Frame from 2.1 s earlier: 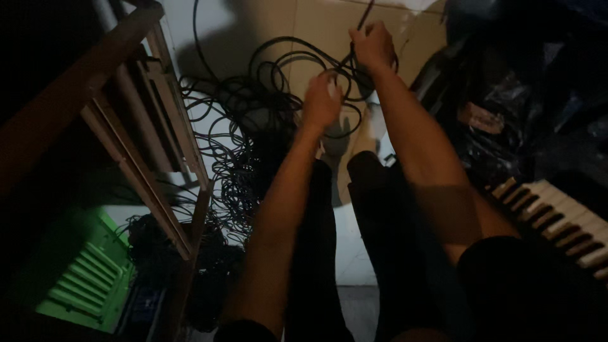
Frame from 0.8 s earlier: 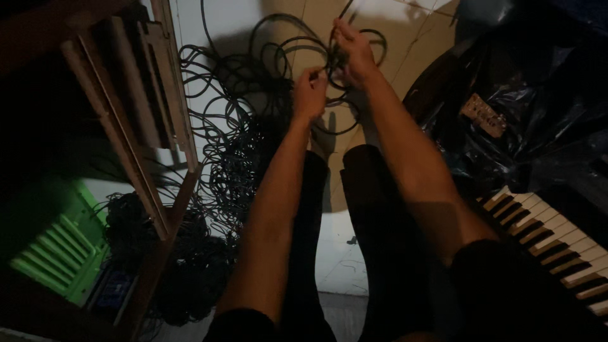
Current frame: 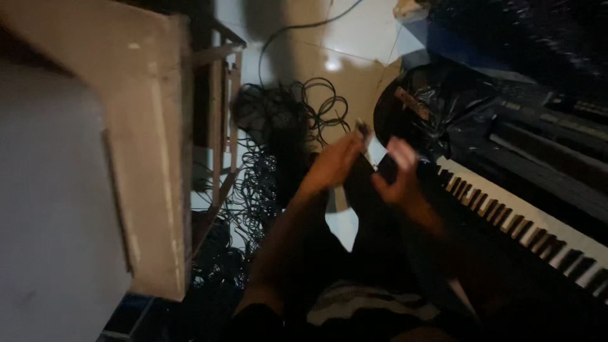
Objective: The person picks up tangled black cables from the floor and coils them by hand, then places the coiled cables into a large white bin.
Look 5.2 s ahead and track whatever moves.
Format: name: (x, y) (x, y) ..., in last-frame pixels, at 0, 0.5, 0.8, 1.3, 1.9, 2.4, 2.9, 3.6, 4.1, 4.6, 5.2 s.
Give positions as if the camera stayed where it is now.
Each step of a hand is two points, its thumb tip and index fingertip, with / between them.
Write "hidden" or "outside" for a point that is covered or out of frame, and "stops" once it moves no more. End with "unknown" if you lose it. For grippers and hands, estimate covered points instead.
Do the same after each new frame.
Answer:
black cable: (340, 119) (339, 192) (324, 252) (314, 242) (299, 285) (312, 277) (301, 270) (239, 314) (180, 244) (157, 259) (121, 311)
left hand: (358, 142)/(359, 146) (351, 200)/(363, 193) (265, 306)/(289, 279) (313, 264)/(307, 247) outside (328, 317)/(317, 297) (319, 300)/(305, 282) outside (156, 316)/(203, 287) (135, 319)/(184, 289) outside
right hand: (371, 173)/(379, 150) (356, 264)/(341, 228) (360, 234)/(364, 225) (388, 241)/(392, 236) (397, 232)/(387, 225) (357, 266)/(368, 252) (346, 264)/(364, 251) (324, 263)/(338, 274) (294, 227)/(321, 232) (203, 216)/(250, 213) (122, 232)/(201, 211)

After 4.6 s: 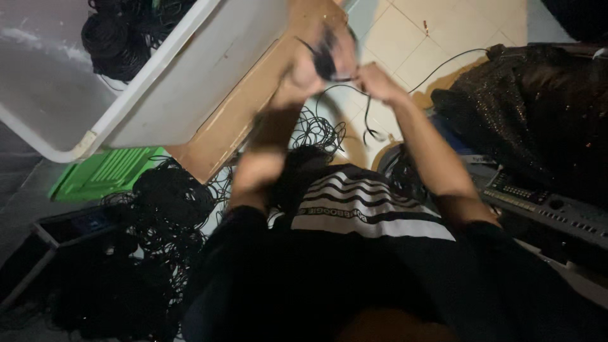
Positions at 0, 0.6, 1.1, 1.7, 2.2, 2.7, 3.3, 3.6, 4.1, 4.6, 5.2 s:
black cable: (326, 61) (340, 41) (336, 7) (351, 28) (362, 66) (354, 77) (357, 90) (361, 88) (360, 119) (365, 157) (345, 164)
left hand: (340, 48)/(346, 65) (349, 67)/(361, 62) (349, 19)/(349, 13) (366, 33)/(376, 31) (366, 49)/(384, 54) (366, 95)/(372, 76) (375, 109)/(373, 112) (380, 108)/(384, 95) (386, 142)/(370, 135) (368, 148)/(367, 158) (366, 174)/(360, 173)
right hand: (348, 63)/(358, 83) (359, 19)/(376, 38) (377, 25)/(383, 25) (378, 104)/(378, 110) (382, 113)/(380, 116) (365, 114)/(366, 126) (387, 97)/(380, 97) (377, 117)/(366, 129) (396, 111)/(392, 115) (386, 116)/(388, 125) (359, 122)/(366, 135)

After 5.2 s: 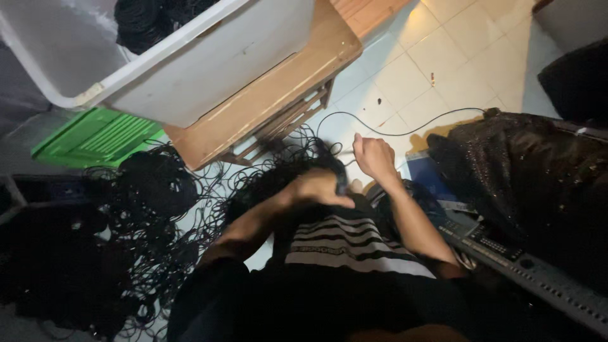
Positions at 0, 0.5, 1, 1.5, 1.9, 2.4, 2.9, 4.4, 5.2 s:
black cable: (334, 179) (318, 170) (316, 171) (312, 136) (333, 171) (313, 126) (320, 134) (320, 146) (302, 129)
left hand: (352, 189)/(347, 189) (339, 191)/(320, 199) (325, 186)/(316, 204) (346, 156)/(329, 117) (343, 188)/(354, 181) (316, 142)/(335, 144) (346, 138)/(342, 143) (317, 159)/(336, 137) (309, 141)/(319, 119)
right hand: (356, 142)/(360, 157) (342, 150)/(347, 162) (345, 148)/(345, 157) (348, 145)/(344, 143) (360, 126)/(364, 137) (348, 161)/(344, 175) (356, 149)/(345, 164) (359, 147)/(358, 165) (346, 150)/(354, 168)

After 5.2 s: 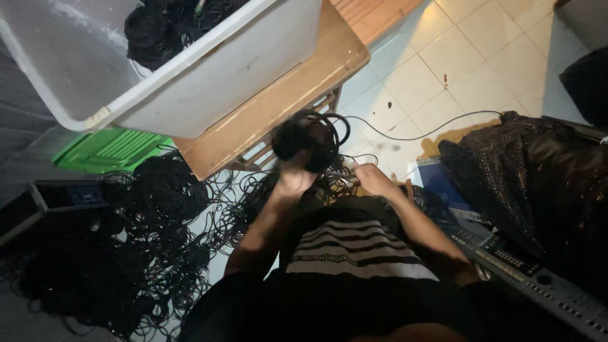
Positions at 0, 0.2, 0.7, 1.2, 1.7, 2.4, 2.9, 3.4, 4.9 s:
black cable: (307, 143) (327, 159) (254, 130) (293, 142) (293, 149) (311, 162) (259, 131) (301, 163) (370, 146)
left hand: (312, 160)/(323, 137) (332, 178)/(341, 164) (278, 132)/(275, 116) (321, 164)/(321, 145) (325, 157)/(320, 143) (343, 169)/(335, 161) (298, 131)/(281, 113) (326, 174)/(317, 181) (373, 141)/(385, 141)
right hand: (352, 162)/(360, 179) (368, 141)/(374, 159) (384, 158)/(390, 150) (344, 171)/(343, 172) (351, 176)/(353, 183) (341, 162)/(343, 160) (349, 178)/(351, 187) (364, 146)/(373, 161) (376, 159)/(384, 125)

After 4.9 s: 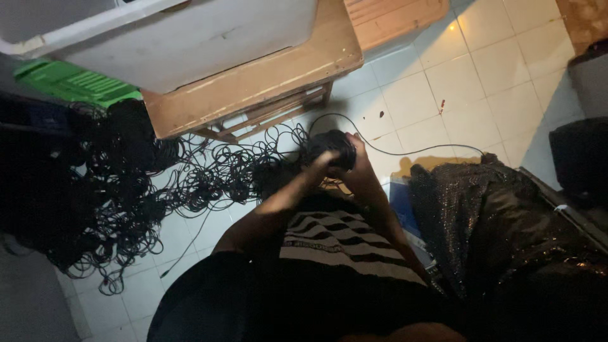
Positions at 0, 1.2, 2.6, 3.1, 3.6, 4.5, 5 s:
black cable: (332, 152) (268, 122) outside outside hidden hidden hidden
left hand: (337, 147)/(351, 150) (259, 139)/(261, 89) unknown
right hand: (331, 167)/(349, 136) (276, 134)/(279, 107) outside outside outside (317, 219)/(319, 216) (345, 146)/(351, 138)

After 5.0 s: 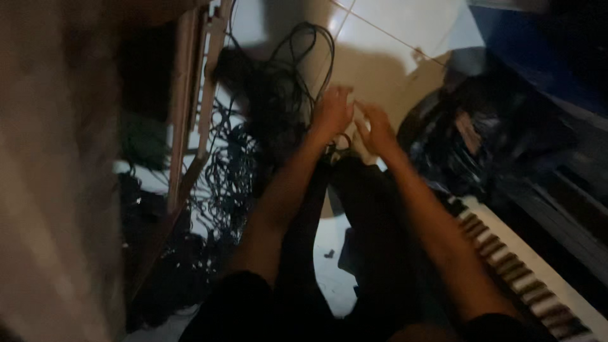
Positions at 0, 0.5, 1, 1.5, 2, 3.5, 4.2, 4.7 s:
black cable: (318, 62) (347, 32) (371, 208) outside outside outside outside outside
left hand: (359, 98)/(357, 77) (372, 15)/outside (334, 210)/(335, 193) outside outside outside outside outside
right hand: (337, 101)/(337, 71) (340, 58)/(345, 33) (420, 158)/(398, 166) (404, 330)/(387, 320) outside outside outside outside

